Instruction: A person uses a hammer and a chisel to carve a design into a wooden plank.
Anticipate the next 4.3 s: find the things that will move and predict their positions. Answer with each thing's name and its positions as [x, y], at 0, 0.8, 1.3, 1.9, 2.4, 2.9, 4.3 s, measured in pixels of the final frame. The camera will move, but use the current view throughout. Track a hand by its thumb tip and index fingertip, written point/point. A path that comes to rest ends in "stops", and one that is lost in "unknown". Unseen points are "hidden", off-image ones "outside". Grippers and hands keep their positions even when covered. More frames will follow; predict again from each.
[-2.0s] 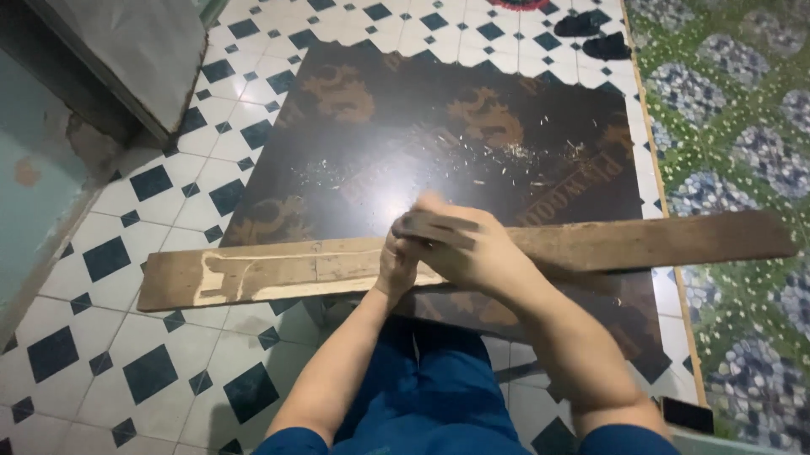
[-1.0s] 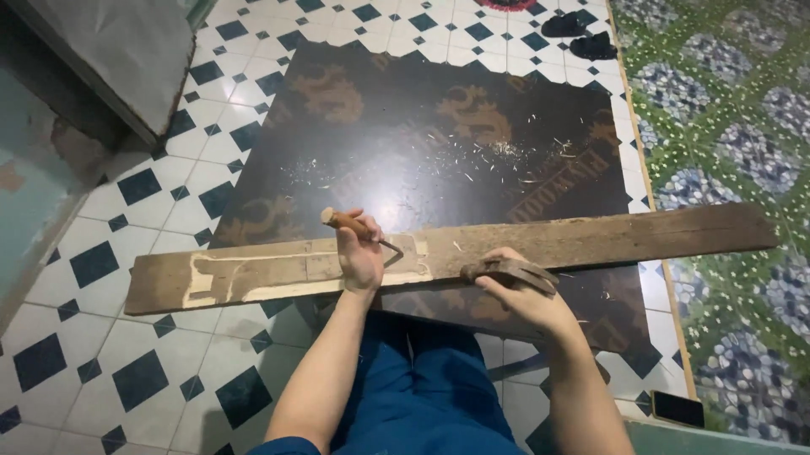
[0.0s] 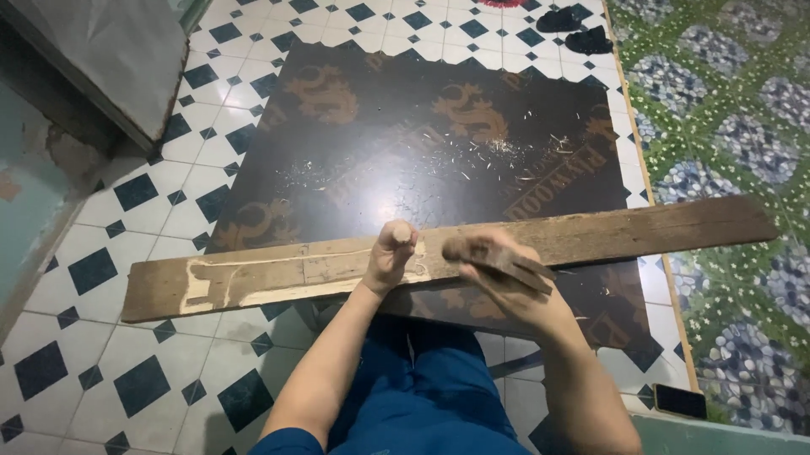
claw hammer with long dark handle: [497, 259] [556, 334] [530, 324] [499, 219] [454, 154] [416, 155] [499, 159]
chisel with wooden handle: [401, 240] [454, 276] [447, 282] [432, 232] [369, 193] [390, 215] [394, 218]
left hand: [417, 242]/[409, 238] [465, 280]/[459, 286] [471, 277]/[457, 286] [457, 232]/[443, 232] [385, 187]/[388, 198] [370, 194]/[386, 221] [367, 195]/[396, 223]
right hand: [460, 272]/[459, 249] [524, 338]/[521, 336] [509, 327]/[522, 299] [459, 226]/[472, 209] [409, 180]/[424, 163] [370, 180]/[380, 162] [372, 181]/[409, 189]

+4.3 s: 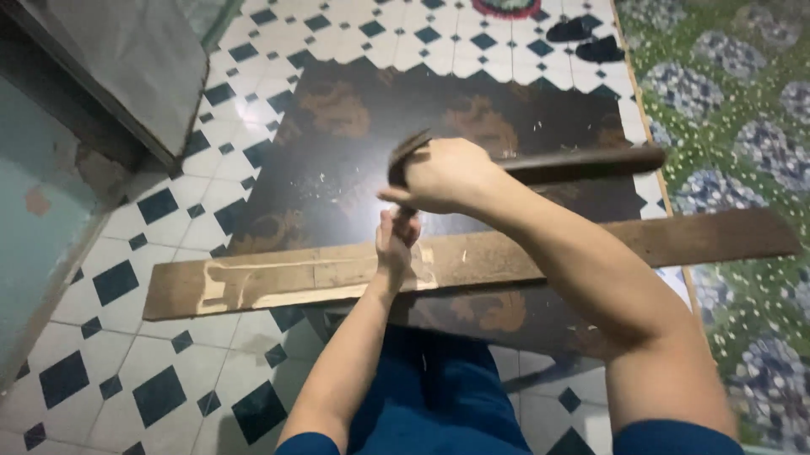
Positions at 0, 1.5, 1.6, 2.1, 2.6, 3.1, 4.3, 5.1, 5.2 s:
claw hammer with long dark handle: [506, 168] [480, 179] [488, 185] [467, 192] [494, 189] [508, 192] [503, 203] [471, 190] [469, 191]
chisel with wooden handle: [404, 226] hidden hidden [396, 242] [398, 232] [406, 245] [401, 248] stops
left hand: [377, 203]/[405, 231] [424, 230]/[419, 223] [429, 219]/[425, 210] [425, 237]/[414, 223] [420, 236]/[415, 227] [421, 251]/[415, 246] [413, 259]/[406, 256] stops
right hand: [380, 191]/[417, 198] [369, 215]/[401, 205] [377, 218]/[412, 213] [370, 214]/[401, 201] [375, 204]/[406, 209] [379, 207]/[411, 210] [383, 221]/[410, 216] [395, 212]/[430, 197] [395, 213]/[428, 197]

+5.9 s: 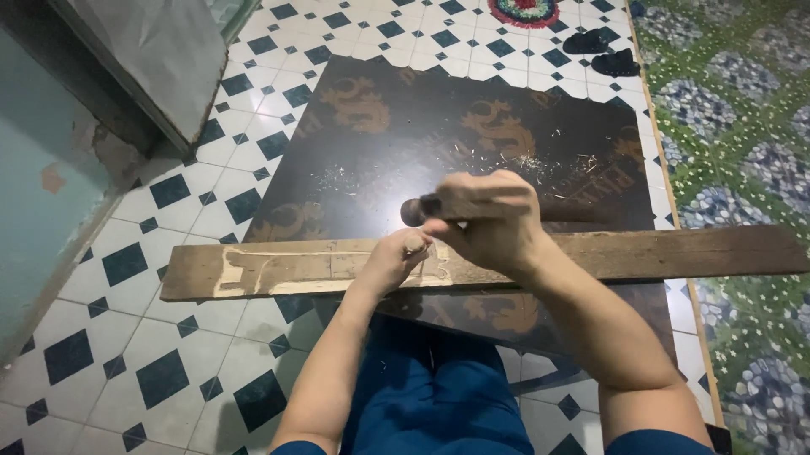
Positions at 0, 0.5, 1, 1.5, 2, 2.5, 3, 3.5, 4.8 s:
claw hammer with long dark handle: [487, 205] [484, 214] [513, 206] [481, 209] [485, 212] [496, 253] [502, 248] [490, 225] [519, 203]
chisel with wooden handle: [416, 250] [416, 253] [414, 252] [411, 252] [414, 253] [430, 258] [440, 248] [433, 241] [435, 235]
left hand: [433, 256]/[433, 244] [435, 258]/[434, 247] [429, 256]/[430, 241] [431, 252]/[425, 242] [432, 255]/[427, 247] [438, 257]/[436, 254] [446, 253]/[447, 245] [444, 246]/[445, 235] [451, 244]/[438, 238]
right hand: [417, 228]/[444, 202] [421, 233]/[451, 217] [455, 217]/[475, 202] [421, 228]/[440, 203] [429, 228]/[449, 212] [447, 255]/[462, 242] [457, 251]/[473, 243] [437, 230]/[465, 217] [446, 217]/[481, 201]

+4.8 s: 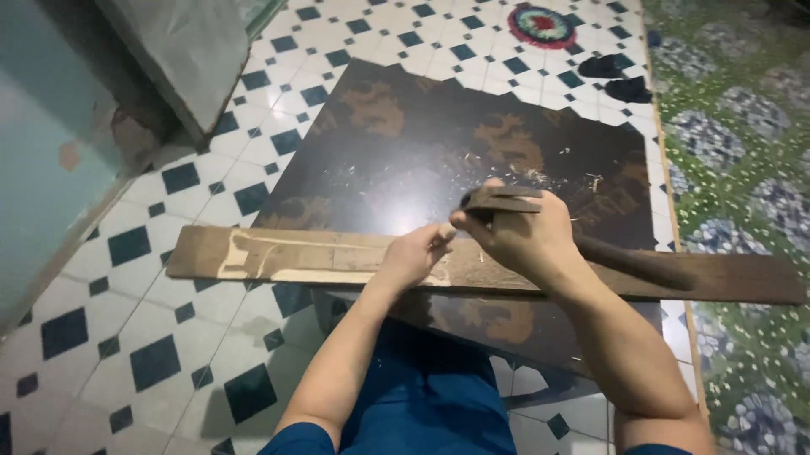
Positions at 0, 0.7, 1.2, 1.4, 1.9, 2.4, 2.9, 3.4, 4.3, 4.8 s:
claw hammer with long dark handle: [525, 212] [541, 225] [520, 281] [530, 317] [521, 364] [499, 296] [531, 238] [514, 237] [490, 202] [533, 236]
chisel with wooden handle: [439, 239] [416, 227] [446, 294] [454, 293] [446, 298] [447, 264] [393, 184] [408, 222] [419, 233] [392, 203]
left hand: [454, 249]/[442, 243] [434, 235]/[431, 225] [457, 314]/[461, 290] [462, 304]/[470, 291] [448, 295]/[452, 293] [455, 275]/[458, 260] [414, 186]/[412, 183] [404, 220]/[421, 220] [432, 231]/[432, 232] [391, 205]/[407, 199]
right hand: [453, 220]/[488, 208] [494, 236]/[513, 236] [481, 282]/[494, 275] [486, 326]/[498, 301] [486, 367]/[507, 335] [466, 307]/[483, 291] [493, 240]/[509, 229] [470, 245]/[484, 227] [412, 200]/[445, 191] [459, 240]/[482, 240]

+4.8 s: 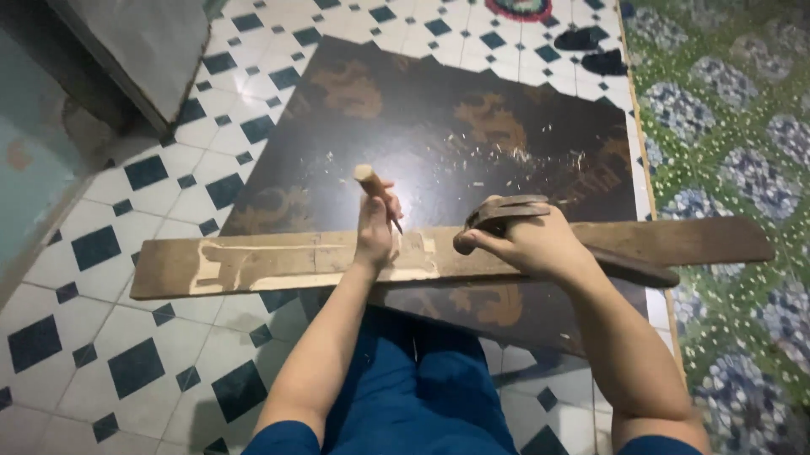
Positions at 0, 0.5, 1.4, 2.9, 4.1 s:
claw hammer with long dark handle: [525, 225] [511, 223] [508, 188] [527, 213] [546, 243]
chisel with wooden handle: [377, 196] [388, 214] [403, 217] [393, 222] [378, 210]
left hand: [376, 198]/[392, 191] [403, 207]/[391, 199] [424, 212]/[417, 201] [390, 216]/[402, 230] [351, 195]/[386, 208]
right hand: [450, 233]/[472, 231] [446, 233]/[465, 226] [389, 178]/[415, 182] [443, 213]/[463, 212] [459, 238]/[485, 245]

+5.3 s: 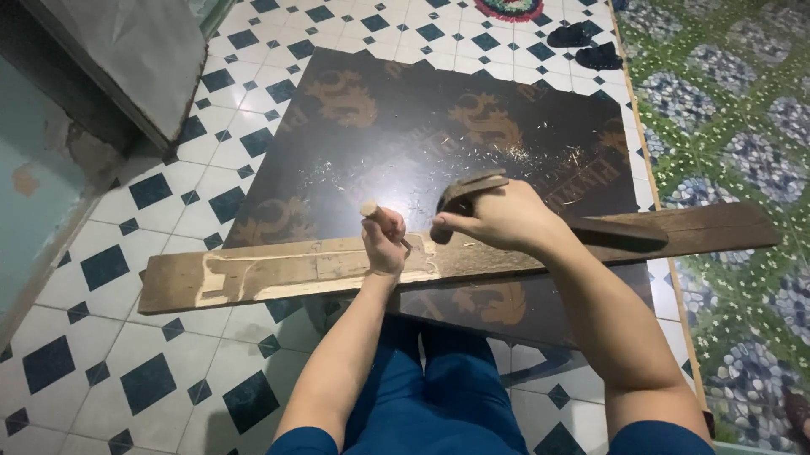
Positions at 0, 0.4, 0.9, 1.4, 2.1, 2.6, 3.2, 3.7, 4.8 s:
claw hammer with long dark handle: [521, 217] [505, 216] [493, 192] [476, 203] [536, 241] [518, 234] [489, 236] [508, 256] [512, 226]
chisel with wooden handle: [383, 224] [375, 234] [397, 232] [392, 235] [365, 222] [385, 236] [405, 251] [345, 212] [382, 232]
left hand: [354, 217]/[396, 228] [340, 232]/[379, 233] [377, 228]/[402, 242] [375, 232]/[398, 246] [323, 220]/[368, 225] [356, 235]/[392, 240] [386, 244]/[419, 252] [321, 209]/[350, 217] [345, 223]/[387, 235]
right hand: [435, 218]/[456, 221] [413, 220]/[436, 220] [367, 212]/[406, 217] [365, 212]/[405, 218] [469, 234]/[504, 269] [445, 233]/[468, 247] [412, 234]/[439, 235] [439, 253]/[475, 265] [469, 232]/[488, 231]

